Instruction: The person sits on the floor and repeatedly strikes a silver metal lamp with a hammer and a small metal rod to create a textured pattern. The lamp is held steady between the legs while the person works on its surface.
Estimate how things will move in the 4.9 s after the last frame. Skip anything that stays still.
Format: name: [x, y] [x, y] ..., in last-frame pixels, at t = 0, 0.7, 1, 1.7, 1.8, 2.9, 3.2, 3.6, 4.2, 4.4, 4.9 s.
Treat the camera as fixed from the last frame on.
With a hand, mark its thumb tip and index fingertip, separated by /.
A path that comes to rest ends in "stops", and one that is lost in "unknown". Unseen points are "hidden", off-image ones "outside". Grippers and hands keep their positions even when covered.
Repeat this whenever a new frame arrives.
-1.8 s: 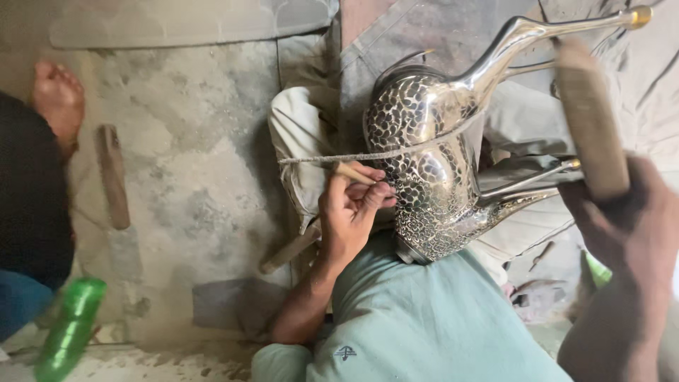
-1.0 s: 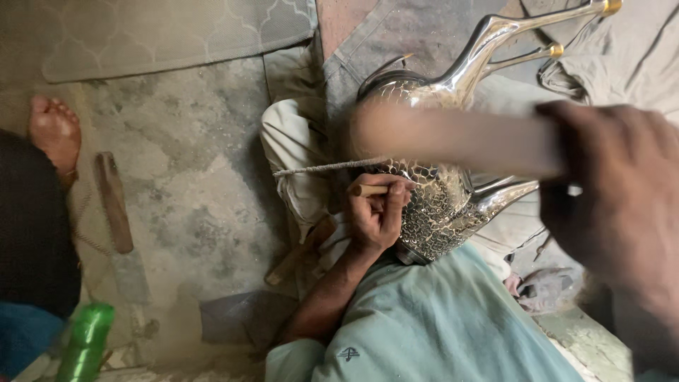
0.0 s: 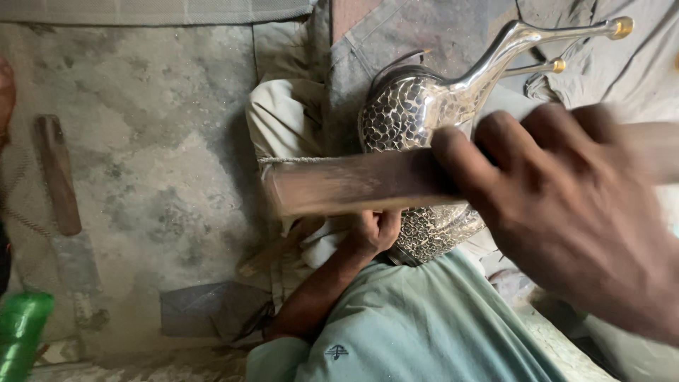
wooden mallet stick: [467, 172] [453, 172] [477, 168] [548, 152] [545, 157] [560, 138] [529, 171] [525, 182] [511, 176] [502, 185] [493, 175]
small wooden-handled chisel: hidden hidden hidden [394, 175] [381, 182] [404, 190] hidden hidden hidden hidden hidden
left hand: [399, 201]/[392, 189] [399, 201]/[396, 189] [400, 203]/[399, 192] [405, 188]/[400, 179] [405, 188]/[399, 178] [413, 204]/[408, 179] [415, 206]/[418, 174] [412, 207]/[411, 181] [409, 216]/[404, 201] [401, 206]/[412, 206] [411, 215]/[414, 193]
right hand: [475, 166]/[433, 120] [494, 174]/[470, 135] [503, 178]/[482, 141] [606, 180]/[571, 136] [599, 178]/[576, 142] [566, 170]/[558, 106] [594, 178]/[558, 127] [580, 199]/[545, 152] [532, 206]/[550, 162] [532, 194]/[539, 161] [526, 189]/[535, 155]

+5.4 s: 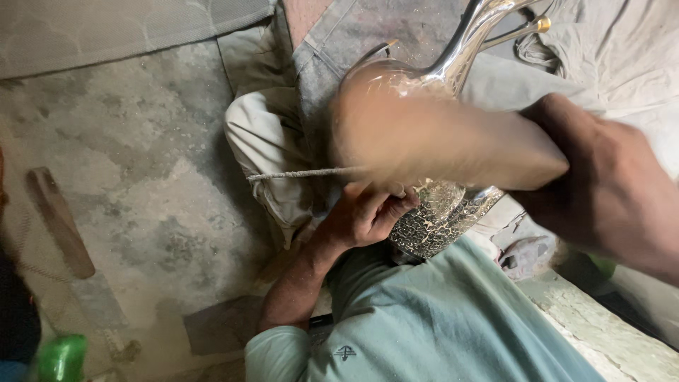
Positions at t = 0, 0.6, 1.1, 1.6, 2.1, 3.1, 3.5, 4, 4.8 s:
wooden mallet stick: [499, 149] [488, 162] [493, 167] [570, 170] [594, 176] [522, 146] [550, 132] [528, 153] [538, 165]
small wooden-handled chisel: hidden hidden hidden [398, 185] [378, 190] [397, 183] [400, 181] [400, 183] [397, 186]
left hand: [410, 206]/[408, 186] [406, 211]/[408, 191] [407, 207]/[408, 184] [406, 192]/[398, 180] [392, 198]/[378, 187] [408, 192]/[407, 171] [406, 195]/[404, 173] [405, 196]/[406, 169] [398, 198]/[401, 173]
right hand: [523, 173]/[522, 129] [528, 170]/[526, 130] [537, 181]/[530, 131] [550, 181]/[574, 168] [556, 199]/[585, 178] [567, 153]/[544, 116] [563, 152]/[543, 121] [573, 152]/[549, 124] [556, 191]/[546, 141]

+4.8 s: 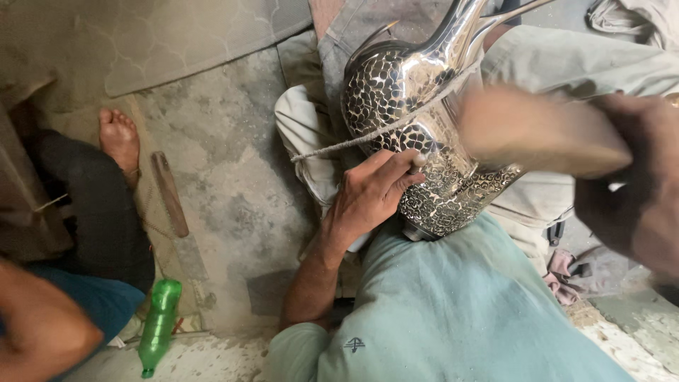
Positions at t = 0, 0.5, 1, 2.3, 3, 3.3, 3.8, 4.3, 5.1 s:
wooden mallet stick: [578, 140] [551, 157] [563, 170] [605, 106] [580, 134] [638, 134] [591, 155] [525, 115] [340, 130]
small wooden-handled chisel: [417, 164] [414, 166] [423, 172] [431, 161] [433, 163] [439, 160] [436, 166] [379, 187] hidden
left hand: [420, 178]/[419, 151] [420, 180]/[417, 158] [417, 178]/[436, 166] [432, 176]/[427, 151] [437, 174]/[441, 148] [438, 176]/[439, 148] [437, 175]/[443, 150] [403, 180]/[389, 181] [437, 185]/[439, 171]
right hand: [605, 171]/[583, 111] [599, 181]/[581, 122] [604, 183]/[594, 143] [642, 134]/[603, 91] [635, 151]/[600, 103] [635, 157]/[627, 102] [654, 168]/[657, 130] [587, 120]/[552, 48] [320, 161]/[318, 130]

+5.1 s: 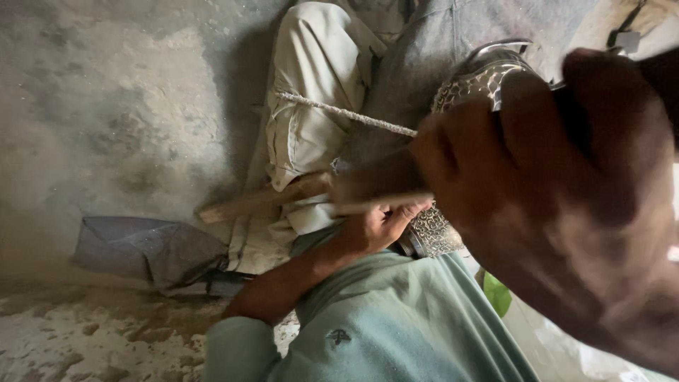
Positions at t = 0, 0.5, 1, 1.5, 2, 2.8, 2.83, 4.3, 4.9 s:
wooden mallet stick: [499, 143] [494, 155] [491, 212] [480, 190] [453, 209] [491, 211] [480, 220] [486, 241] [493, 201]
small wooden-handled chisel: hidden hidden [397, 185] [403, 199] [409, 214] hidden hidden [412, 218] [415, 211]
left hand: [423, 204]/[426, 191] [433, 211]/[435, 188] [414, 202]/[405, 186] [439, 217]/[433, 203] [444, 224]/[441, 219] [435, 221]/[434, 220] [434, 222]/[433, 220] [425, 216]/[427, 215] [430, 218]/[422, 208]
right hand: [425, 155]/[458, 122] [462, 157]/[494, 145] [526, 204]/[541, 148] [515, 186]/[489, 129] [500, 200]/[463, 145] [500, 224]/[493, 170] [498, 228]/[491, 173] [548, 222]/[529, 179] [527, 210]/[522, 146]

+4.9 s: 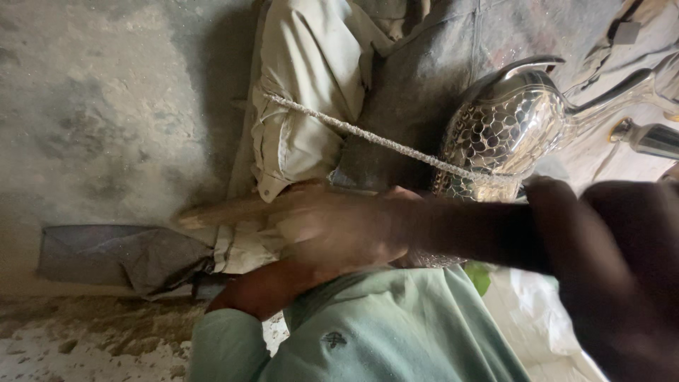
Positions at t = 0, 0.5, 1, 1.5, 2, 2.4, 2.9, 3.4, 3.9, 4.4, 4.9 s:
wooden mallet stick: [504, 233] [594, 157] [489, 227] [519, 216] [487, 225] [486, 230] [514, 236] [518, 223] [540, 201] [627, 192] [479, 220]
small wooden-handled chisel: [413, 219] [418, 216] hidden hidden hidden hidden hidden hidden [407, 196] [352, 158] [356, 163]
left hand: [427, 225]/[419, 214] [444, 224]/[439, 208] [429, 223]/[424, 205] [428, 224]/[425, 206] [425, 226]/[422, 206] [424, 225]/[423, 204] [421, 225]/[422, 203] [419, 222]/[421, 200] [407, 209]/[407, 186] [369, 172]/[357, 151] [371, 180]/[364, 158]
right hand: [538, 244]/[542, 183] [555, 233]/[549, 168] [543, 220]/[528, 163] [564, 236]/[540, 165] [554, 241]/[537, 174] [547, 238]/[533, 178] [541, 237]/[542, 188] [571, 251]/[556, 192] [576, 206]/[567, 179] [566, 214]/[602, 200] [470, 207]/[471, 207]

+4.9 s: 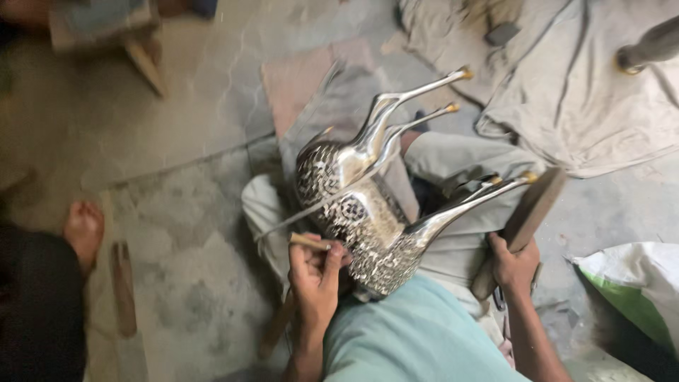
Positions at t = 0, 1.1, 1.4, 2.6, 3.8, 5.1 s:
wooden mallet stick: [520, 231] [508, 227] [521, 226] [497, 165] [501, 197] [493, 241]
small wooden-handled chisel: [316, 244] [303, 239] [278, 243] [355, 198] [371, 213] [376, 219]
left hand: [336, 249]/[322, 238] [322, 244]/[306, 234] [302, 247]/[284, 238] [366, 217]/[356, 192] [371, 228]/[373, 205] [360, 226]/[380, 204]
right hand: [493, 225]/[505, 225] [485, 221]/[497, 218] [494, 220]/[504, 222] [498, 203]/[509, 164] [493, 219]/[490, 196] [495, 259]/[499, 226]

